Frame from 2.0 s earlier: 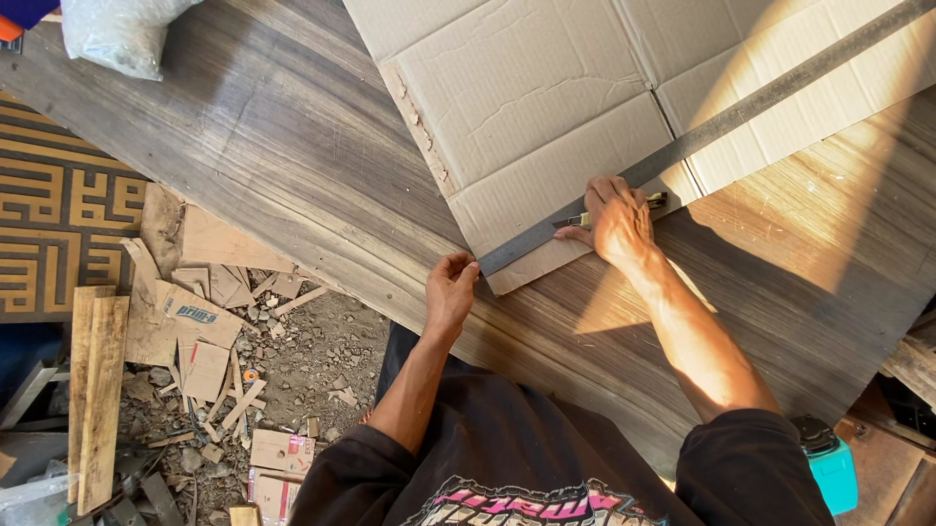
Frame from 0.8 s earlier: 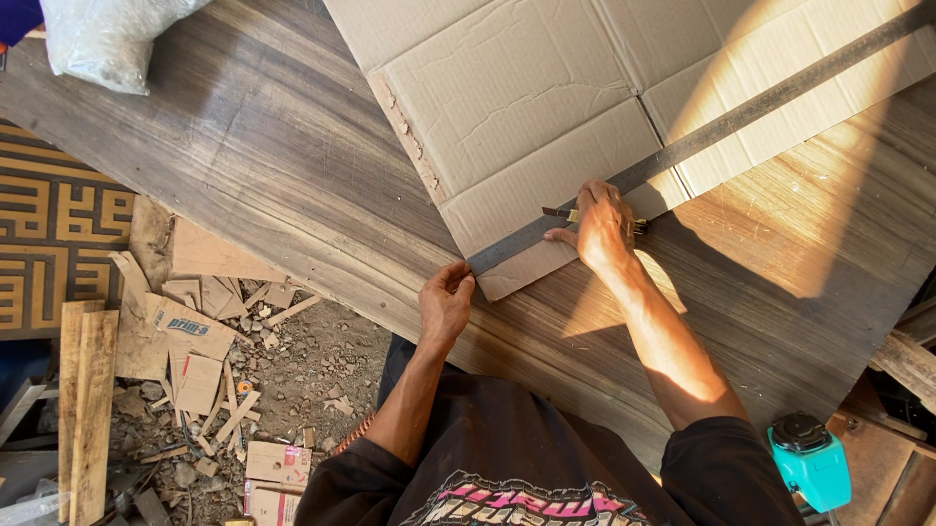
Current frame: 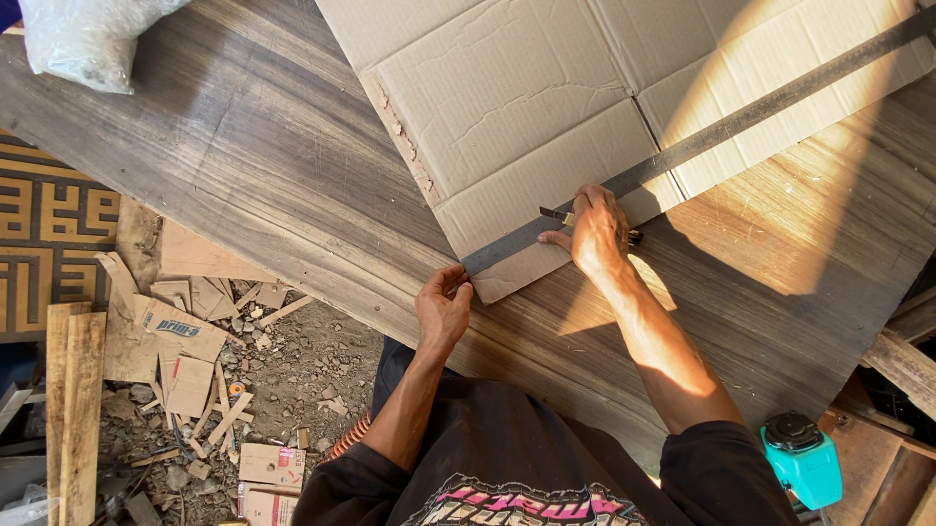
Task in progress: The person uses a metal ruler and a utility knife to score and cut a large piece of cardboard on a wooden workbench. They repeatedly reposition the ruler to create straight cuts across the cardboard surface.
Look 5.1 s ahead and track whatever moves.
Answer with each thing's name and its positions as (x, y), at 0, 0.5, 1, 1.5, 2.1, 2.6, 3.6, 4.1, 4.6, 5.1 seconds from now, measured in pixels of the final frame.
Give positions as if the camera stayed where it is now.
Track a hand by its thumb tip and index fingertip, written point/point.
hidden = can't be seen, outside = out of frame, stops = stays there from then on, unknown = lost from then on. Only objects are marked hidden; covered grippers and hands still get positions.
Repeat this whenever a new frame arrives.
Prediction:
yellow utility knife: (589, 224) (588, 224) (590, 227) (590, 229) (590, 224) (591, 221) (588, 219) (588, 223) (588, 221) (551, 204)
left hand: (468, 287)/(462, 268) (473, 291)/(467, 274) (474, 290)/(470, 281) (475, 294)/(472, 289) (472, 287)/(469, 281) (474, 286)/(468, 279) (505, 309)/(485, 270) (538, 318)/(510, 258) (538, 317)/(509, 256) (545, 322)/(510, 257)
right hand: (544, 238)/(574, 215) (545, 239)/(574, 216) (547, 241)/(576, 218) (547, 243)/(576, 220) (547, 237)/(573, 215) (549, 238)/(576, 215) (547, 239)/(575, 215) (548, 238)/(575, 216) (545, 236)/(573, 215) (553, 224)/(551, 204)

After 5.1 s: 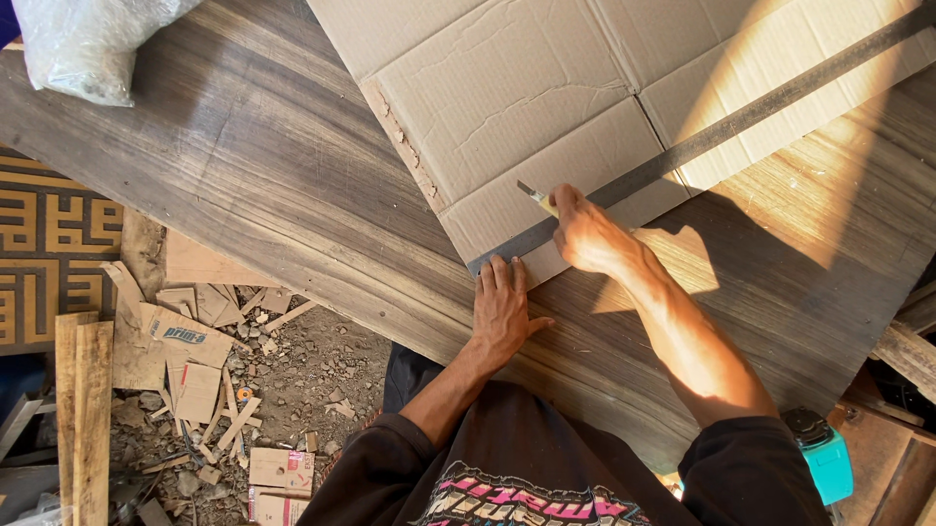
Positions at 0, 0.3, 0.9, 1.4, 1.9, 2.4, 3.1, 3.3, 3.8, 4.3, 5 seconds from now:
yellow utility knife: (556, 209) (586, 211) (576, 203) (552, 213) (554, 212) (590, 222) (587, 225) (587, 222) (587, 218) (534, 220) (527, 225)
right hand: (558, 229)/(556, 208) (562, 219)/(552, 206) (530, 230)/(533, 224) (509, 243)/(516, 237) (514, 227)/(525, 223) (566, 236)/(559, 217) (576, 234)/(561, 220) (578, 232)/(562, 219) (564, 235)/(559, 217) (496, 243)/(503, 239) (493, 248)/(504, 249)

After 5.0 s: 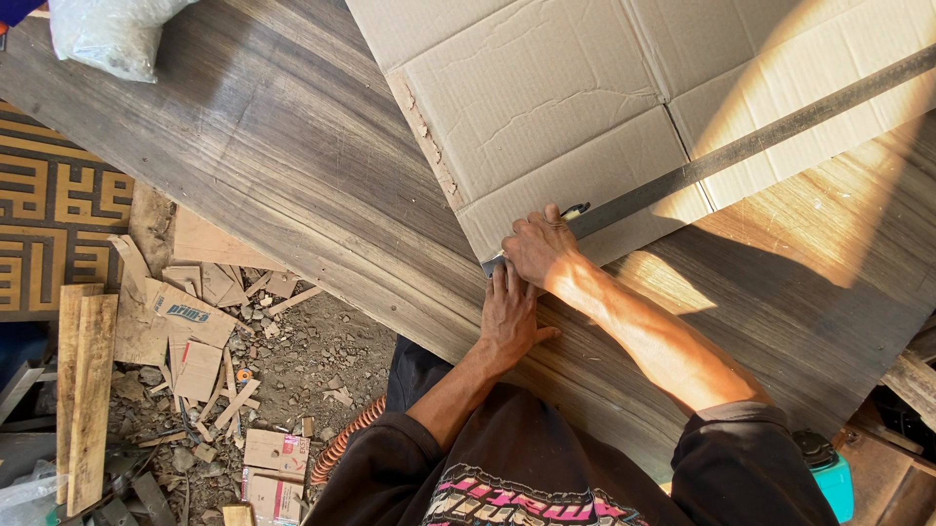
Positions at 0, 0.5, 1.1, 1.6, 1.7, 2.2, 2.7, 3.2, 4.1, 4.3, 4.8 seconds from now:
yellow utility knife: (543, 231) (551, 231) (562, 226) (579, 219) (582, 216) (589, 215) (591, 215) (597, 216) (580, 253) (569, 264) (573, 286)
right hand: (507, 252)/(518, 253) (516, 248)/(527, 251) (529, 246)/(537, 246) (539, 238)/(550, 242) (546, 236)/(557, 240) (549, 231)/(562, 236) (557, 232)/(563, 236) (567, 230)/(569, 235) (573, 234)/(555, 203) (581, 253)/(555, 228) (538, 261)/(533, 246)

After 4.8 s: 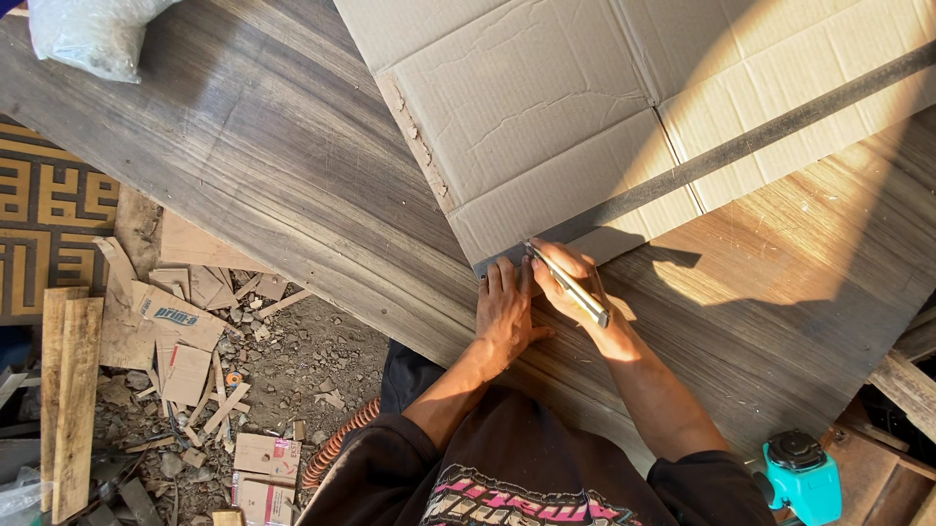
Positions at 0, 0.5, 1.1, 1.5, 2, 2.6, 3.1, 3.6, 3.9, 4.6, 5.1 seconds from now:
yellow utility knife: (569, 285) (567, 295) (568, 295) (563, 295) (567, 292) (558, 290) (552, 279) (594, 233) (589, 250) (569, 275) (576, 274)
right hand: (533, 259)/(528, 245) (536, 262)/(530, 251) (538, 264)/(533, 253) (533, 264)/(530, 251) (536, 263)/(532, 253) (529, 262)/(525, 251) (522, 245)/(531, 245) (558, 226)/(557, 214) (558, 231)/(553, 221) (546, 239)/(544, 226) (547, 246)/(542, 234)

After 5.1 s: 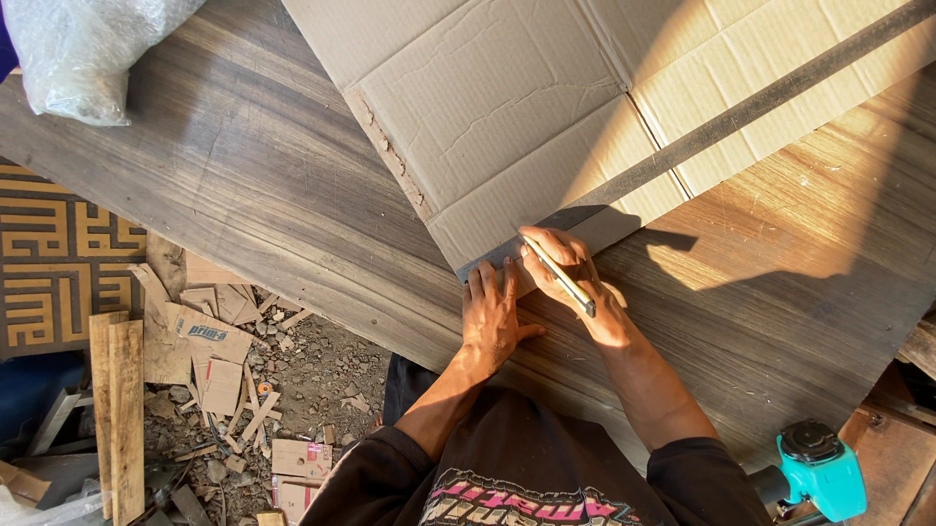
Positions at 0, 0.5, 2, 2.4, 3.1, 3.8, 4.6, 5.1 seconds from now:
long metal ruler: (698, 139) (696, 141) (698, 138) (699, 138) (711, 136) (731, 162) (757, 369) (642, 387)
yellow utility knife: (557, 272) (548, 283) (509, 224) (568, 227) (567, 254) (542, 259) (508, 297) (438, 251)
left hand: (546, 331)/(507, 260) (547, 332)/(510, 262) (546, 331)/(511, 258) (544, 332)/(510, 259) (531, 309)/(503, 259) (523, 312)/(500, 266) (514, 333)/(495, 261) (464, 289)/(435, 214)
right hand: (526, 246)/(520, 234) (521, 259)/(514, 253) (503, 229)/(506, 235) (536, 221)/(528, 212) (544, 242)/(549, 210) (549, 235)/(545, 229) (565, 268)/(550, 268) (469, 246)/(473, 241)

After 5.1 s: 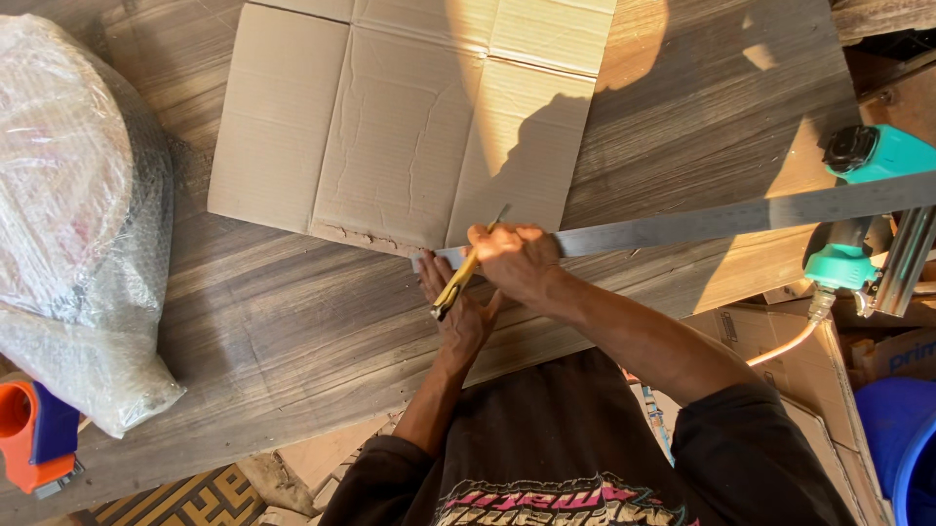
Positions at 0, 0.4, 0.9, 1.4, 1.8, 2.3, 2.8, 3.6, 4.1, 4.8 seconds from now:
long metal ruler: (687, 225) (736, 280) (685, 256) (620, 248) (645, 286) (682, 309) (687, 339) (675, 358) (642, 333) (632, 307)
yellow utility knife: (464, 273) (502, 271) (439, 264) (384, 260) (435, 246) (558, 275) (565, 298) (542, 311) (508, 289) (508, 285)
large flattened cardboard box: (412, 114) (412, 114) (412, 114) (412, 114) (412, 114) (412, 114) (399, 128) (351, 117) (331, 92) (331, 92)
left hand: (505, 289)/(437, 256) (541, 303)/(485, 255) (461, 261)/(407, 241) (403, 259)/(360, 239) (459, 268)/(408, 225) (504, 291)/(436, 263) (462, 258)/(462, 255) (426, 249)/(420, 242) (446, 271)/(437, 258) (469, 285)/(457, 238)
right hand: (481, 250)/(479, 244) (529, 256)/(533, 260) (465, 238)/(462, 239) (413, 237)/(413, 241) (455, 253)/(457, 239) (548, 258)/(568, 262) (553, 276)/(572, 279) (529, 283)/(549, 287) (500, 260)/(523, 258) (501, 253)/(518, 253)

